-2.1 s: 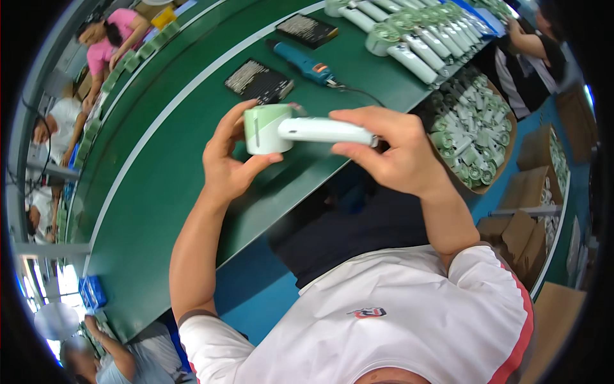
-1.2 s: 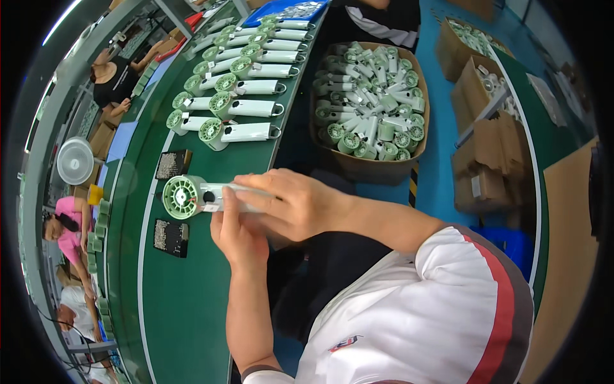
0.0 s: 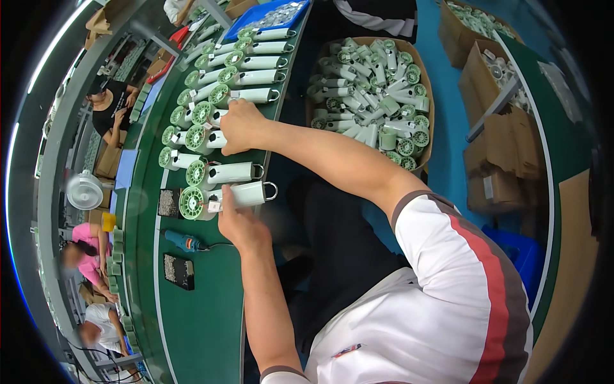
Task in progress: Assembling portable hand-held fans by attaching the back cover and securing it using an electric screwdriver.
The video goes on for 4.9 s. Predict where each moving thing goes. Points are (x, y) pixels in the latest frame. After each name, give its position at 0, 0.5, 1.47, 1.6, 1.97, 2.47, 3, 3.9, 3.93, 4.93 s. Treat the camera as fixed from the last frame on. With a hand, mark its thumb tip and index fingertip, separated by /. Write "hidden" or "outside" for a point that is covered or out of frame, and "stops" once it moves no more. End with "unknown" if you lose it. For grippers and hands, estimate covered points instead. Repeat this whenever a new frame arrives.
white and green hand fan: (226, 199) (228, 200) (227, 220) (230, 219) (231, 222) (228, 223) (231, 221) (230, 203) (229, 205) (220, 217)
first pair of white and green fans: (219, 128) (256, 81) (376, 47) (375, 49) (372, 48) (370, 50) hidden hidden hidden hidden
second pair of white and green fans: (233, 134) (233, 134) (233, 134) (233, 134) (233, 134) (233, 134) (233, 134) (221, 157) (219, 158) (256, 112)
left hand: (224, 187)/(226, 181) (223, 191)/(228, 182) (226, 209)/(226, 216) (230, 207)/(231, 212) (229, 211)/(232, 213) (223, 220)/(231, 218) (233, 213)/(231, 206) (223, 194)/(231, 185) (221, 196)/(229, 186) (210, 210)/(222, 198)
right hand: (231, 150)/(235, 130) (270, 116)/(275, 87) (368, 57)/(383, 57) (369, 59)/(384, 57) (366, 62)/(378, 55) (364, 67)/(374, 58) (327, 49)/(325, 43) (230, 157)/(238, 147) (226, 165)/(239, 154) (267, 152)/(277, 127)

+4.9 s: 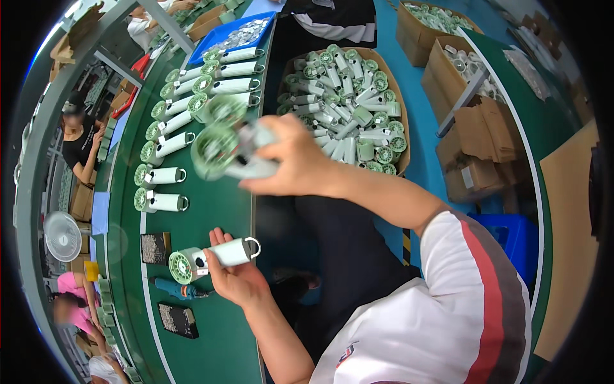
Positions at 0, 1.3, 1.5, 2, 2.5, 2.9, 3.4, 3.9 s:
white and green hand fan: (213, 258) (194, 256) (220, 265) (223, 259) (309, 177) (356, 95) (388, 97) (380, 99)
second pair of white and green fans: (240, 142) (366, 68) stops
left hand: (202, 253)/(210, 237) (212, 257)/(207, 255) (210, 258)/(209, 252) (222, 251)/(219, 235) (333, 185)/(323, 180) (280, 196)/(252, 174) (294, 213)/(243, 190) (297, 210)/(244, 188)
right hand: (254, 183)/(262, 155) (359, 74)/(371, 76) (358, 74)/(371, 76) (331, 93)/(334, 95) (335, 213)/(328, 196) (341, 102)/(345, 111) (370, 90)/(373, 98) (375, 92)/(379, 94)

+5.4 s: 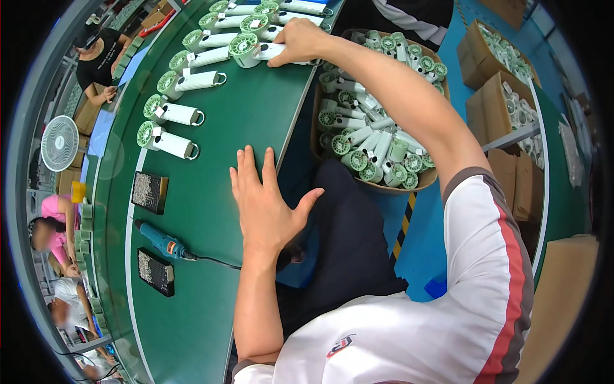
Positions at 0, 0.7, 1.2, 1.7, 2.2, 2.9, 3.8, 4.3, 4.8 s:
third pair of white and green fans: (271, 42) (362, 100) (347, 105) (341, 110) (329, 108) hidden hidden hidden hidden
fourth pair of white and green fans: (291, 12) (291, 12) (291, 12) (291, 12) (291, 12) (289, 24) (412, 117) (409, 170) (406, 166)
right hand: (272, 65)/(278, 46) (370, 123)/(370, 106) (350, 121)/(349, 107) (348, 121)/(348, 105) (334, 49)/(349, 47) (276, 31)/(289, 13) (431, 130)/(418, 115) (418, 164)/(414, 159) (410, 160)/(396, 157)

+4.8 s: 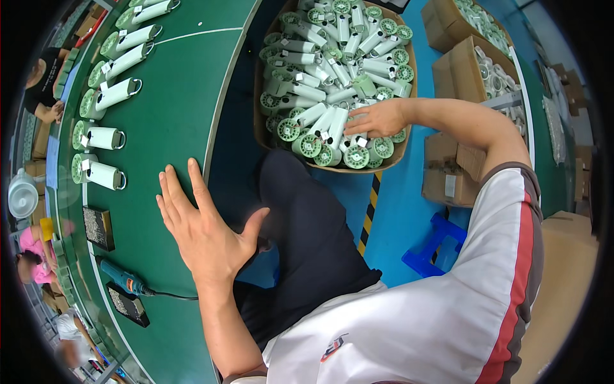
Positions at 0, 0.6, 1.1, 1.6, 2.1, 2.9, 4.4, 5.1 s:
fifth pair of white and green fans: (98, 155) (98, 155) (98, 155) (93, 145) (272, 19) (396, 92) hidden hidden
right hand: (371, 137)/(354, 134) (374, 134)/(349, 130) (115, 179)/(108, 140) (107, 170)/(104, 145) (326, 49)/(304, 22) (408, 84)/(405, 82) (176, 58)/(162, 58) (113, 117)/(115, 86)

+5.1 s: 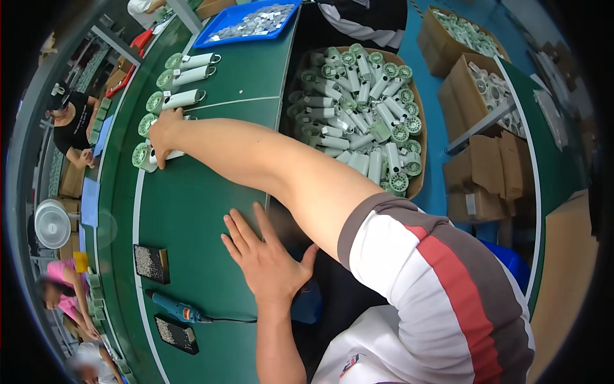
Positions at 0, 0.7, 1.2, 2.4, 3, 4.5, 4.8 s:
sixth pair of white and green fans: (158, 140) (224, 63) (398, 82) (392, 81) (403, 79) hidden hidden
right hand: (165, 168)/(163, 140) (225, 109)/(246, 75) (379, 77)/(394, 89) (372, 74)/(388, 81) (378, 79)/(398, 85) (265, 40)/(273, 34) (183, 108)/(192, 86)

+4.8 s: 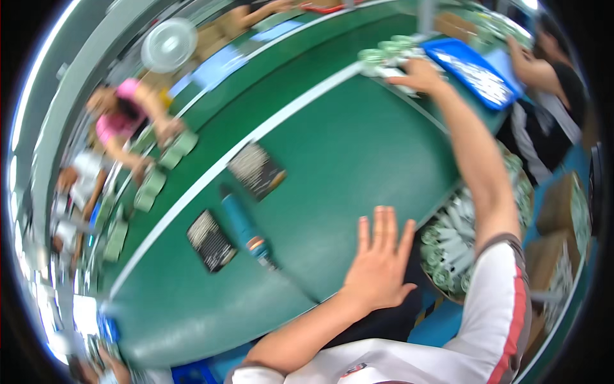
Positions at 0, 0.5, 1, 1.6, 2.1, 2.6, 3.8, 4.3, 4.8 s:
seventh pair of white and green fans: (390, 67) (371, 65) (514, 127) (511, 176) (511, 177) (507, 173) hidden hidden hidden
white and green hand fan: (408, 47) (408, 47) (408, 47) (408, 47) (408, 47) (408, 47) hidden (484, 206) (440, 215)
left hand: (410, 282)/(402, 219) (401, 279)/(395, 216) (397, 279)/(396, 216) (398, 285)/(390, 220) (403, 284)/(390, 223) (403, 285)/(394, 225) unknown
right hand: (380, 83)/(396, 72) (361, 85)/(379, 74) (493, 144)/(505, 141) (505, 172)/(512, 184) (503, 173)/(510, 182) (498, 171)/(507, 176) (459, 85)/(464, 80) (488, 229)/(494, 214) (448, 228)/(450, 212)

